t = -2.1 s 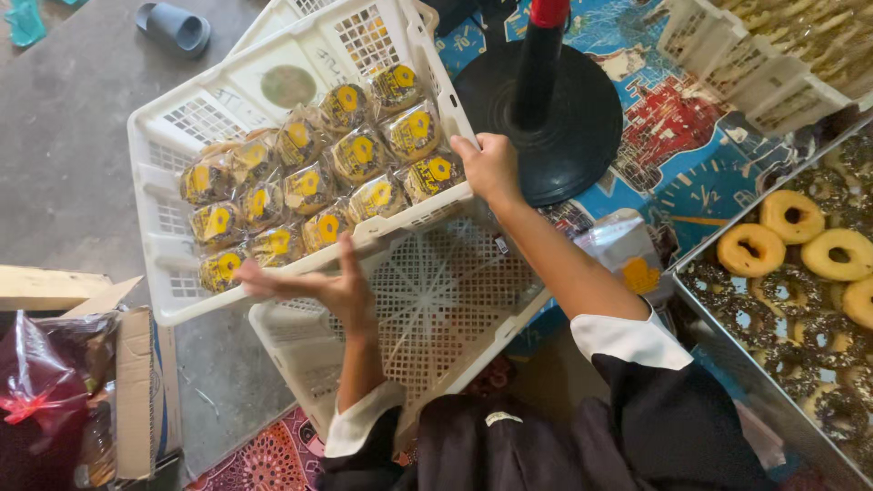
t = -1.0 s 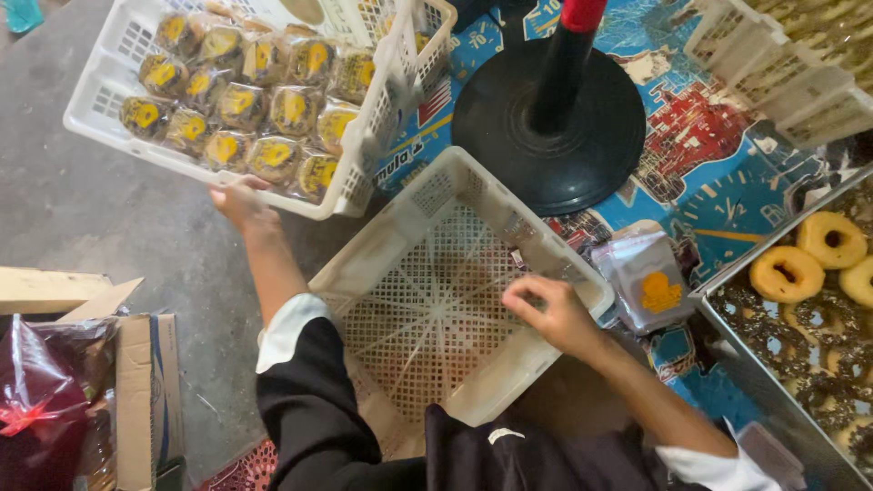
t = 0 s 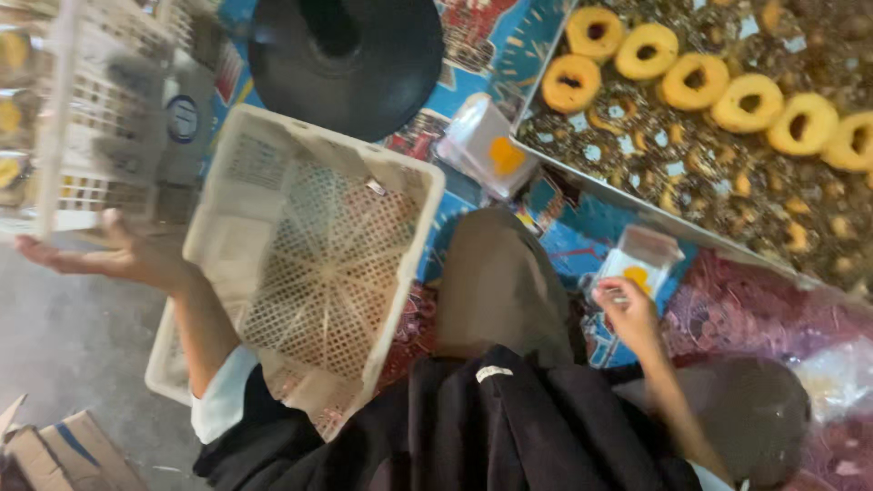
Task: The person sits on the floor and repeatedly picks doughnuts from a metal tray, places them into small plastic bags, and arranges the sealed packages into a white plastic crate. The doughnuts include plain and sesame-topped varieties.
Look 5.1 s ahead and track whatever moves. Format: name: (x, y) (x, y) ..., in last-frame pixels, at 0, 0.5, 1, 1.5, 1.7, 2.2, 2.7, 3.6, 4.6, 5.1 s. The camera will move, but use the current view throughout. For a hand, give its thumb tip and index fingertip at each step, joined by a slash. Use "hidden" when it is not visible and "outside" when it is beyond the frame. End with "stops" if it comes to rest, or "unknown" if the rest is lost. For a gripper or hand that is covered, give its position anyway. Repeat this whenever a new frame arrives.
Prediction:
stack of clear plastic bags with yellow logo: (638, 267) (629, 232) (632, 240) (646, 240) (642, 233) (673, 227) stops
chocolate sprinkle doughnut: hidden outside outside outside outside outside outside (763, 304) (713, 302) (711, 252)
clear plastic bag with yellow logo: hidden hidden hidden hidden hidden (648, 240) (654, 241) (671, 217) (700, 235) (694, 244)
left hand: (104, 216)/(32, 232) (619, 233)/(611, 200) (589, 296)/(584, 290) (619, 245)/(619, 222) (629, 231)/(621, 190) (632, 248)/(646, 193) (665, 216)/(639, 179) (695, 183)/(719, 190) (756, 259)/(741, 216) (732, 268)/(726, 243)
right hand: (594, 293)/(600, 283) (615, 288)/(665, 242) (628, 287)/(666, 253) (672, 239)/(699, 222) (643, 252)/(693, 216) (667, 233)/(684, 207) (665, 236)/(663, 225) (822, 310)/(784, 274) (760, 310)/(750, 285) (766, 298)/(826, 269)

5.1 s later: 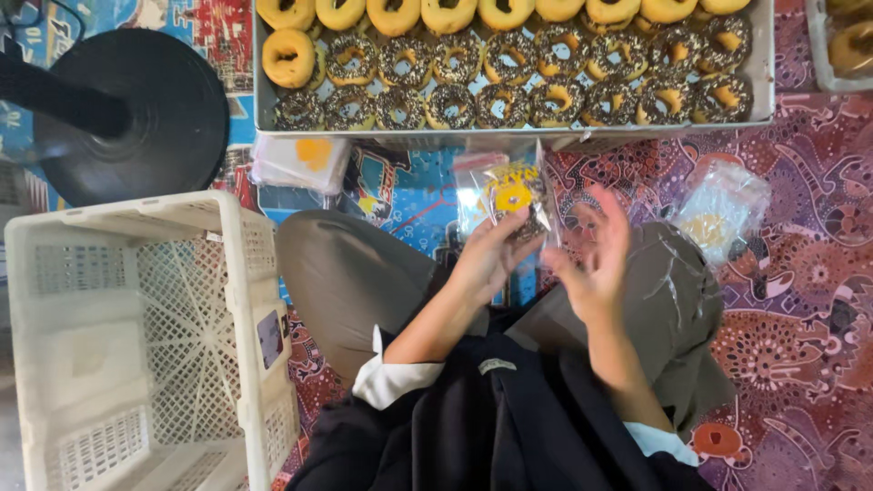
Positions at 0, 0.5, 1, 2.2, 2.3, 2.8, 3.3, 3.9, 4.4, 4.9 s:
chocolate sprinkle doughnut: (518, 205) (536, 305) (508, 318) (588, 188) stops
clear plastic bag with yellow logo: (516, 198) (536, 296) (507, 321) (588, 188) stops
chocolate sprinkle doughnut: (288, 57) (288, 57) (288, 57) (288, 57) (288, 57) (288, 57) (296, 55) (477, 232) (501, 205) (540, 298)
clear plastic bag with yellow logo: hidden hidden hidden (504, 195) (502, 198) (494, 209) (303, 199) (446, 173) (500, 201) (542, 284)
left hand: (525, 219)/(519, 194) (529, 281)/(535, 269) (487, 277)/(520, 273) (485, 187)/(472, 159) (487, 198)/(475, 160) (465, 197)/(420, 161) (259, 168)/(283, 162) (444, 173)/(442, 139) (502, 227)/(488, 190) (510, 260)/(525, 250)
right hand: (549, 241)/(585, 195) (556, 266)/(550, 249) (495, 317)/(492, 298) (524, 164)/(532, 150) (509, 163)/(512, 148) (475, 205)/(480, 197) (320, 68)/(312, 54) (501, 222)/(482, 206) (514, 243)/(532, 210) (564, 253)/(562, 258)

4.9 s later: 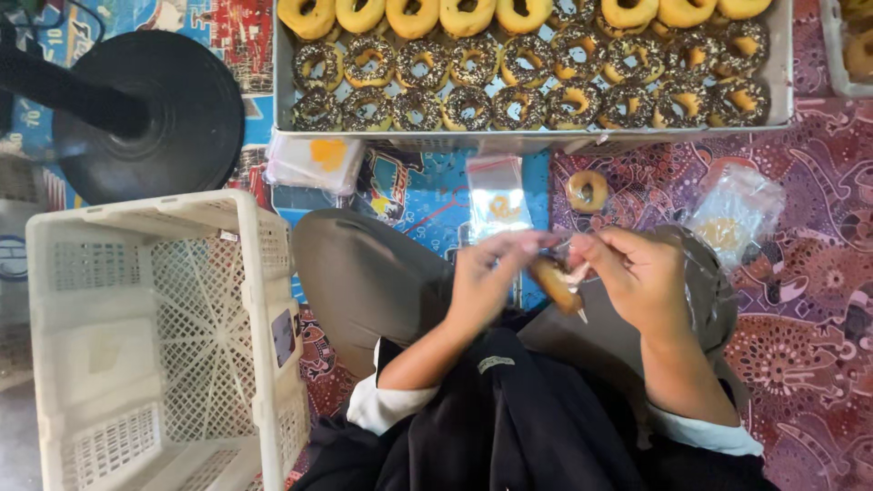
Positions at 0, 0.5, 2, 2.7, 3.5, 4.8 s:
chocolate sprinkle doughnut: (555, 284) (530, 316) (464, 274) (613, 176) stops
clear plastic bag with yellow logo: (557, 273) (533, 309) (464, 273) (613, 176) stops
chocolate sprinkle doughnut: (522, 10) (522, 10) (522, 10) (522, 10) outside (549, 259)
clear plastic bag with yellow logo: hidden hidden hidden (517, 213) (443, 199) (549, 252)
left hand: (526, 245)/(541, 235) (543, 286)/(552, 280) (441, 306)/(435, 289) (504, 226)/(487, 170) (411, 165)/(445, 157) (533, 235)/(544, 236)
right hand: (581, 237)/(578, 242) (618, 249)/(619, 243) (480, 271)/(482, 249) (496, 191)/(492, 179) (552, 27)/(563, 19) (570, 242)/(560, 223)

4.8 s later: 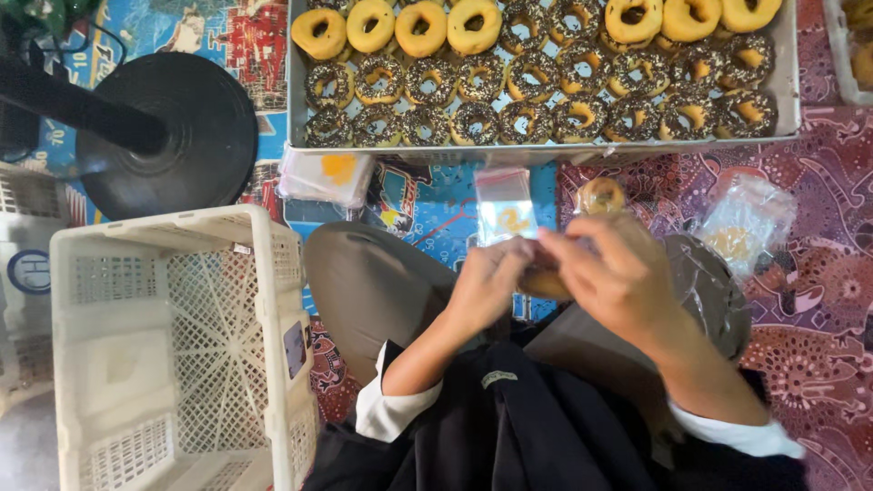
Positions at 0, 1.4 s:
chocolate sprinkle doughnut: (546, 277) (542, 235)
clear plastic bag with yellow logo: (546, 270) (550, 228)
right hand: (565, 260)/(555, 243) (561, 239)/(564, 219)

